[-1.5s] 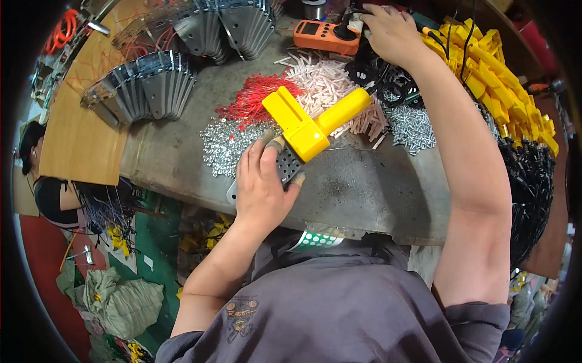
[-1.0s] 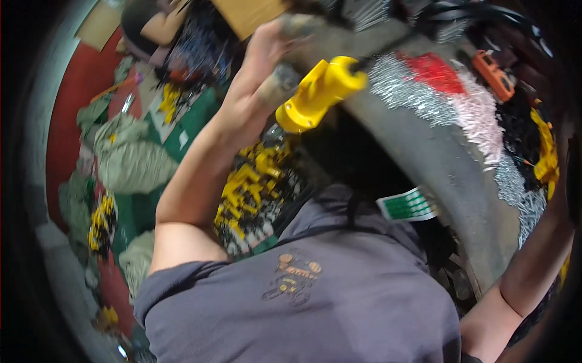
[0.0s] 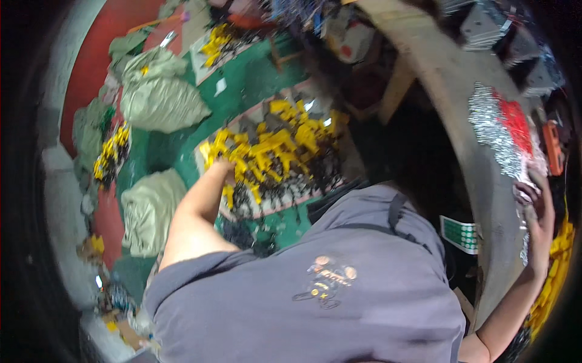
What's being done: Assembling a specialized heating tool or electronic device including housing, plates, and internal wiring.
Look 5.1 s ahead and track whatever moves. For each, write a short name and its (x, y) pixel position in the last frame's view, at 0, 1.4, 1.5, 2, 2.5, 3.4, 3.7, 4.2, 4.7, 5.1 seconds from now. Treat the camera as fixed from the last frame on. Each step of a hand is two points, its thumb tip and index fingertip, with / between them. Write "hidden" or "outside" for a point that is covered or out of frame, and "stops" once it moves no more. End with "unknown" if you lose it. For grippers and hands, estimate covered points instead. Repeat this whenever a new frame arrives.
metal heating plate with red wires: hidden (483, 200) (483, 203) (486, 216) (495, 233) (485, 227) (485, 226) (489, 227) (485, 227) (484, 227)
black plastic spacer ring: hidden hidden (540, 247) (510, 286) (503, 267) (499, 252) (498, 257) (500, 264) (497, 253) (493, 255)
left hand: (231, 186)/(233, 165) (471, 210)/(499, 205) (471, 212)/(498, 209) (477, 222)/(503, 221) (497, 251)/(525, 240) (484, 260)/(519, 246) (483, 260)/(517, 251) (487, 267)/(520, 260) (482, 261)/(517, 249) (479, 261)/(513, 251)
right hand: (525, 205)/(531, 170) (538, 240)/(543, 231) (529, 259)/(536, 253) (502, 298)/(519, 268) (494, 273)/(512, 261) (508, 275)/(515, 272) (501, 270)/(507, 265) (501, 278)/(510, 267) (501, 287)/(516, 277) (527, 267)/(532, 259)

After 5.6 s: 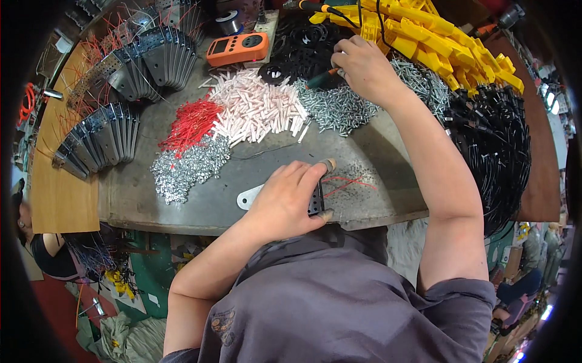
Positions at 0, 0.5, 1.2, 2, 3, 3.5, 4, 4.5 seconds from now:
metal heating plate with red wires: (289, 197) (289, 196) (285, 184) stops
small green and orange screwdriver: (325, 77) (275, 76) stops
yellow plastic housing half: (369, 25) (374, 23) (311, 213) (315, 246) (308, 233) (314, 235) (299, 208) (297, 197)
long silver screws: hidden hidden hidden (404, 139) (362, 138) (345, 222) hidden hidden
left hand: (321, 214)/(327, 166) (322, 214)/(329, 165) (291, 221)/(292, 170) (307, 254)/(304, 215) (300, 235)/(303, 206) (299, 240)/(316, 206) (284, 211)/(315, 208) (280, 194)/(313, 193)
right hand: (345, 69)/(339, 63) (355, 45)/(367, 28) (399, 157)/(398, 129) (411, 142)/(401, 121) (370, 141)/(371, 114) (357, 225)/(357, 217) (350, 200)/(357, 176) (317, 230)/(317, 194)

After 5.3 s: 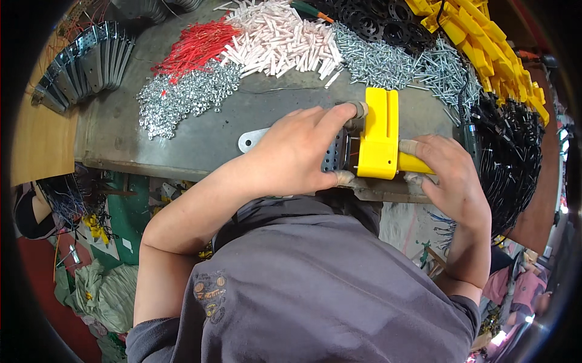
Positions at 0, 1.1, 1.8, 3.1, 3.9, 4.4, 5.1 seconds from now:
metal heating plate with red wires: (302, 147) (297, 156) (293, 156) (295, 154) (296, 156) (291, 156) (288, 150)
black plastic spacer ring: (346, 150) (334, 156) (335, 156) (334, 155) (334, 155) (335, 156) (332, 149)
yellow plastic housing half: (386, 150) (362, 146) (361, 147) (361, 149) (361, 148) (361, 146) (359, 144)
dark green electric screwdriver: (470, 143) (467, 148) (454, 143) (457, 143) (454, 145) (461, 145) (466, 161)
left hand: (337, 174)/(352, 109) (323, 179)/(339, 112) (325, 179)/(342, 118) (287, 138)/(297, 100) (312, 147)/(327, 109) (324, 142)/(341, 114) (216, 112)/(228, 85)
right hand: (425, 177)/(409, 146) (466, 165)/(481, 152) (485, 143)/(467, 127) (486, 142)/(468, 126) (484, 143)/(468, 129) (486, 146)/(470, 129) (494, 167)/(478, 145)

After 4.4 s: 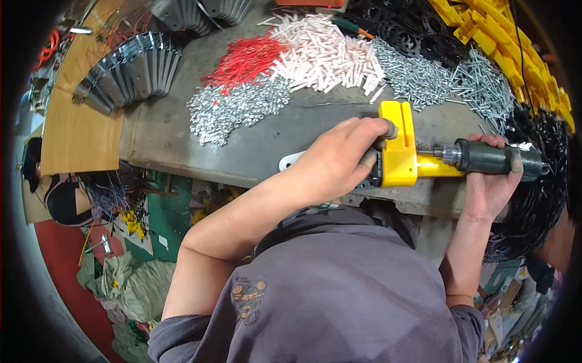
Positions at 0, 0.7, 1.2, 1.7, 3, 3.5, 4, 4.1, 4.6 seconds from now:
metal heating plate with red wires: (337, 168) (334, 162) (334, 162) (329, 161) (332, 159) (335, 162) (315, 153) stops
black plastic spacer ring: (378, 169) (375, 162) (375, 162) (375, 166) (373, 162) (369, 164) (345, 150) (346, 153) hidden
yellow plastic housing half: (403, 160) (401, 158) (401, 158) (400, 158) (397, 157) (394, 156) (375, 156) (373, 160) (385, 167)
dark green electric screwdriver: (496, 159) (500, 175) (492, 176) (492, 176) (490, 181) (525, 176) (505, 177) stops
small silver nut: hidden (277, 107) (316, 135) (360, 169) hidden hidden hidden hidden hidden
left hand: (368, 156)/(384, 129) (266, 124)/(277, 99) (279, 134)/(295, 107) (355, 174)/(371, 153) (356, 180)/(359, 172) (331, 165)/(336, 127) (312, 180)/(314, 131) (313, 179)/(315, 132) (369, 176)/(388, 152)
right hand: (519, 159)/(504, 142) (526, 180)/(512, 158) (518, 175)/(500, 155) (517, 174)/(500, 156) (514, 182)/(500, 165) (525, 170)/(519, 163) (440, 166)/(445, 149) (401, 171)/(399, 152) (408, 173)/(405, 143)

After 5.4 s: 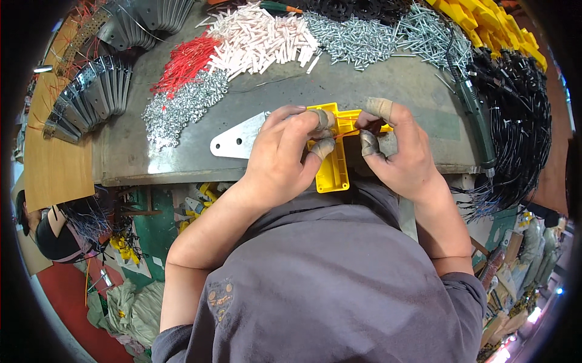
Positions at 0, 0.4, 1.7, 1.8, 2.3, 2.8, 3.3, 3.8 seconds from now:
yellow plastic housing half: (336, 130) (331, 128) (319, 115) stops
black power cord: hidden hidden (557, 170) (505, 154) (456, 160) (454, 129) (458, 135) (458, 132)
left hand: (318, 145)/(319, 119) (308, 145)/(309, 127) (359, 181)/(378, 120) (409, 209)/(419, 119) (346, 191)/(363, 159) (316, 58)/(316, 36) (322, 57)/(326, 29) (339, 120)/(316, 78)
right hand: (367, 142)/(366, 106) (374, 128)/(382, 98) unknown

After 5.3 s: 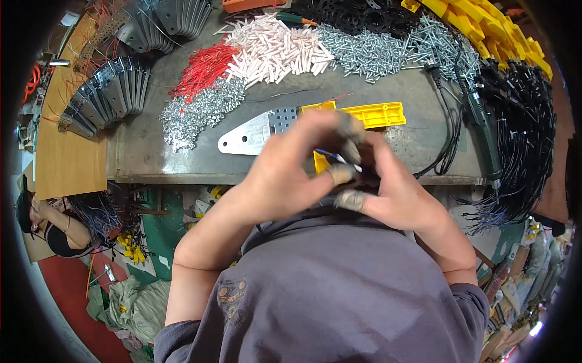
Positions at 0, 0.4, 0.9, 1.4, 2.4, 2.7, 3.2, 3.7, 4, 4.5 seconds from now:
white insulating sleeve: hidden hidden hidden (348, 112) (371, 159) (352, 160) hidden hidden hidden hidden
left hand: (342, 170)/(346, 124) (307, 180)/(308, 149) (328, 59)/(336, 42) (341, 109)/(322, 77) (350, 163)/(347, 126) (333, 162)/(324, 117) (329, 161)/(339, 137) (298, 182)/(306, 166) (196, 110)/(187, 90) (234, 111)/(218, 81)
right hand: (343, 186)/(349, 140) (363, 168)/(364, 175) (378, 173)/(374, 164) (391, 144)/(387, 138) (360, 170)/(361, 140) (368, 169)/(364, 154) (352, 173)/(349, 149) (366, 171)/(362, 169) (368, 167)/(368, 166) (374, 157)/(370, 148)

